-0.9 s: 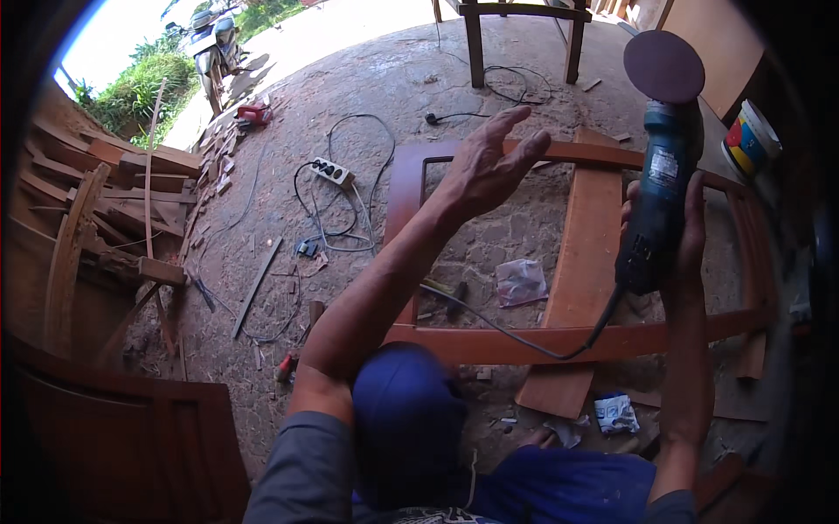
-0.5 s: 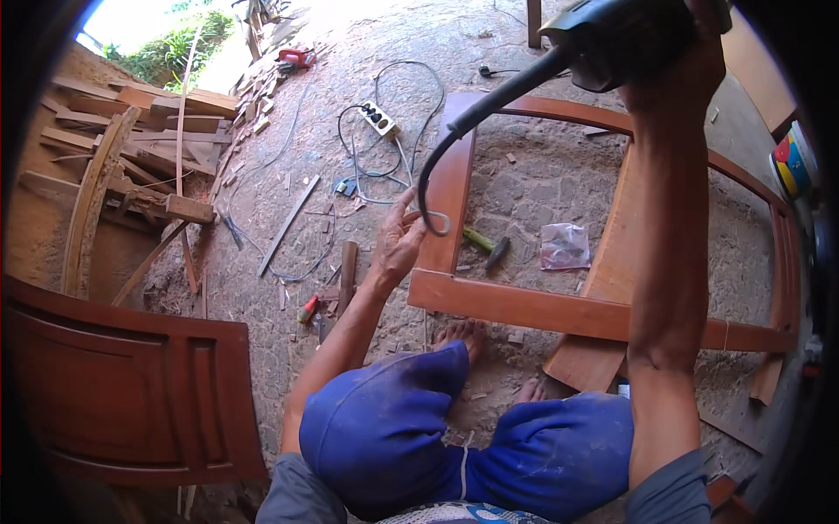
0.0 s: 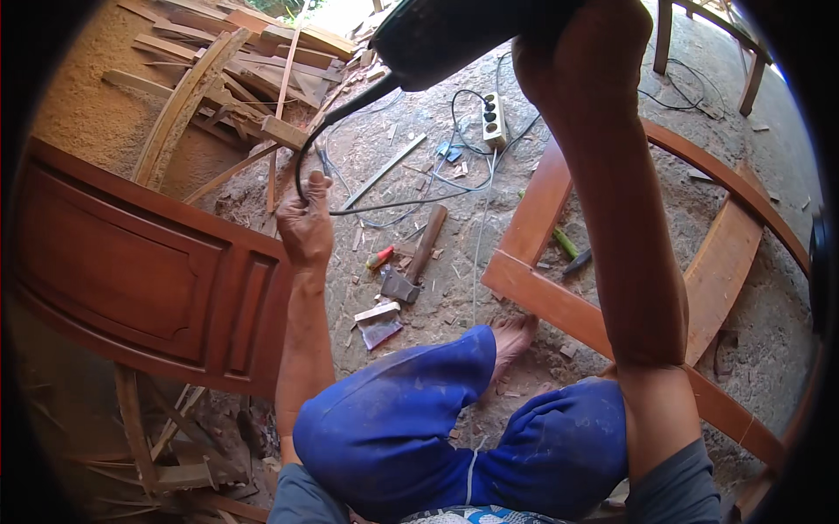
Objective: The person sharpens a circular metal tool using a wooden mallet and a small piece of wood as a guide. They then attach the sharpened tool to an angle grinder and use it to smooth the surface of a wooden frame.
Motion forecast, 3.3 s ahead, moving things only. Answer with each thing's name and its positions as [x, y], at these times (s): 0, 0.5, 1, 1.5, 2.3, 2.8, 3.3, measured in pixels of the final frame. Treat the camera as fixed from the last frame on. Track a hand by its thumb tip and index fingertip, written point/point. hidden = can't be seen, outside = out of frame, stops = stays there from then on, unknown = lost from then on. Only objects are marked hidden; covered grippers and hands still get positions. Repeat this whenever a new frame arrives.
teal angle grinder with sanding disc: [465, 29] [583, 30] [637, 93] [614, 186] [680, 262] [628, 330] [623, 367]
black grinder power cord: [304, 190] [275, 113] [457, 248] [465, 316] [472, 315] [456, 356] [461, 355]
reddish-brown wooden frame: [596, 327] [596, 327] [596, 327] [566, 290] [629, 326] [672, 347] [684, 368]
left hand: [316, 173]/[329, 186] [281, 89]/[291, 75] [458, 263]/[460, 268] [502, 277]/[513, 277] [555, 317]/[548, 324] [541, 315]/[575, 290] [589, 344]/[595, 335]

